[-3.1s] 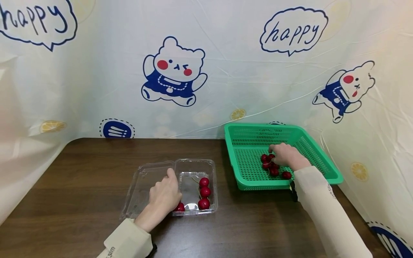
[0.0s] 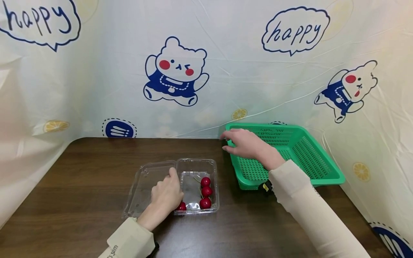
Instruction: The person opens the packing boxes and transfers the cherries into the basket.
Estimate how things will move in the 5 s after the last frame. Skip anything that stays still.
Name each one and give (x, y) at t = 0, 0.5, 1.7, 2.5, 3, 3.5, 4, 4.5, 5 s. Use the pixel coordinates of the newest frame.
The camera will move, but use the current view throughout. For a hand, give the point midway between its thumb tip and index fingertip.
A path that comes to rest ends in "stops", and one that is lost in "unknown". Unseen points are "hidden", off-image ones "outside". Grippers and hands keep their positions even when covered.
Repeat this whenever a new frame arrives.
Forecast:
red cherry: (205, 182) (205, 182) (205, 182) (203, 183) (201, 184) (201, 184) (199, 178) (199, 169) (200, 167)
right hand: (216, 145) (204, 156) (194, 181) (192, 185) (189, 187) (189, 187) (189, 182) (191, 173) (192, 171)

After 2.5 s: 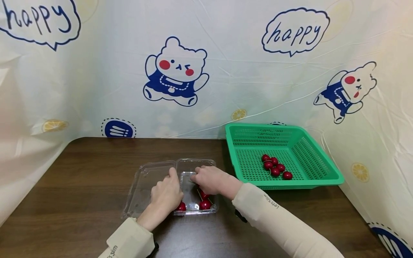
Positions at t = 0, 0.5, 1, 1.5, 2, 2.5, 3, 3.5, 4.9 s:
red cherry: (202, 184) (201, 184) (201, 184) (199, 179) (199, 169) (200, 167) (201, 164) (204, 160) (235, 138)
right hand: (191, 185) (189, 187) (189, 187) (189, 182) (191, 173) (191, 171) (192, 169) (194, 164) (225, 143)

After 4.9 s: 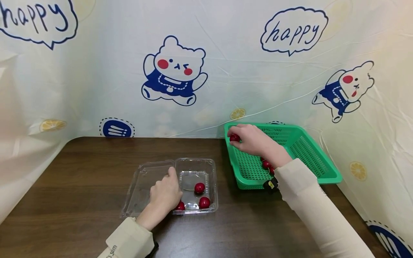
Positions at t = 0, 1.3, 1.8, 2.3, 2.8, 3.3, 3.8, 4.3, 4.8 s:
red cherry: (234, 138) (263, 142) (269, 146) (273, 150) (274, 155) (273, 156) (272, 161) stops
right hand: (224, 143) (252, 145) (259, 150) (264, 155) (265, 159) (265, 159) (265, 159) (263, 154) (256, 148)

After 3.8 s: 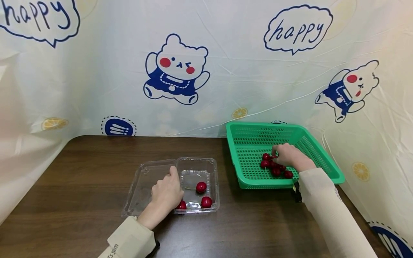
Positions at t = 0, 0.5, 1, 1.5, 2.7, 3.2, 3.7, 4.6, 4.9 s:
right hand: (267, 159) (266, 154) (258, 148) (246, 143) (202, 155) (192, 169) (188, 184) (190, 192) (191, 192)

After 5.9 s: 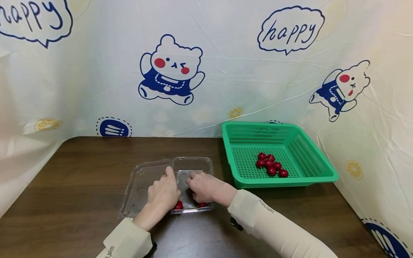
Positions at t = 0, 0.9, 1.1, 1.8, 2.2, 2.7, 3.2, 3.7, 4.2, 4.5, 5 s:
red cherry: (195, 195) (195, 189) (195, 187) (200, 168) (207, 156) (220, 148) (233, 142) (245, 142) (254, 143) (259, 146) (264, 149)
right hand: (186, 192) (187, 185) (187, 183) (192, 170) (198, 158) (210, 151) (223, 145) (234, 146) (244, 147) (250, 149) (255, 153)

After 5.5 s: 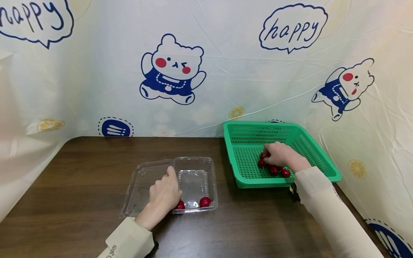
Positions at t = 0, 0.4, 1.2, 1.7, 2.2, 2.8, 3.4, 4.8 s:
red cherry: (267, 153) (266, 156) (266, 158) (266, 159) (269, 163) stops
right hand: (259, 158) (258, 161) (257, 162) (258, 162) (259, 160) (253, 156) (237, 151) (194, 179)

